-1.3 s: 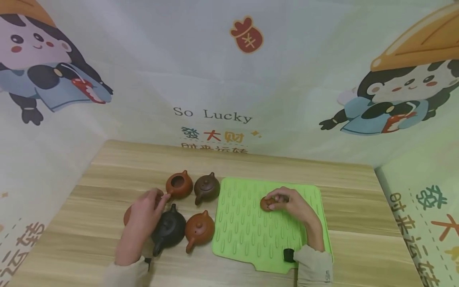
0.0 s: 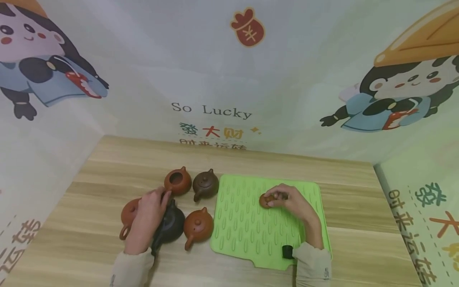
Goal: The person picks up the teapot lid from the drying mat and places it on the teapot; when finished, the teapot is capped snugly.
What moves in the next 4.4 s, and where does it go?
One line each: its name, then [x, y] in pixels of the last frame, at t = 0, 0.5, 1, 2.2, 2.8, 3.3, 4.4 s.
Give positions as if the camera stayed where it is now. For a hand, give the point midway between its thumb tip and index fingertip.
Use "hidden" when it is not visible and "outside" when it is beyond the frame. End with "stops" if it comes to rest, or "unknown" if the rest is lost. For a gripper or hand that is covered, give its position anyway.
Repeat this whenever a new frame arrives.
small reddish-brown teapot lid: [267, 201] [267, 200] [268, 199] [268, 199] [266, 199] [265, 196] [246, 189]
right hand: [258, 195] [259, 195] [260, 195] [259, 195] [258, 194] [257, 191] [238, 187]

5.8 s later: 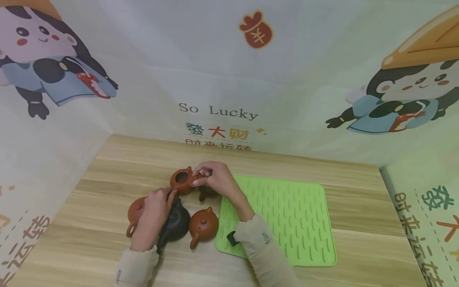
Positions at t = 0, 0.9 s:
small reddish-brown teapot lid: [196, 180] [181, 178]
right hand: [190, 177] [174, 175]

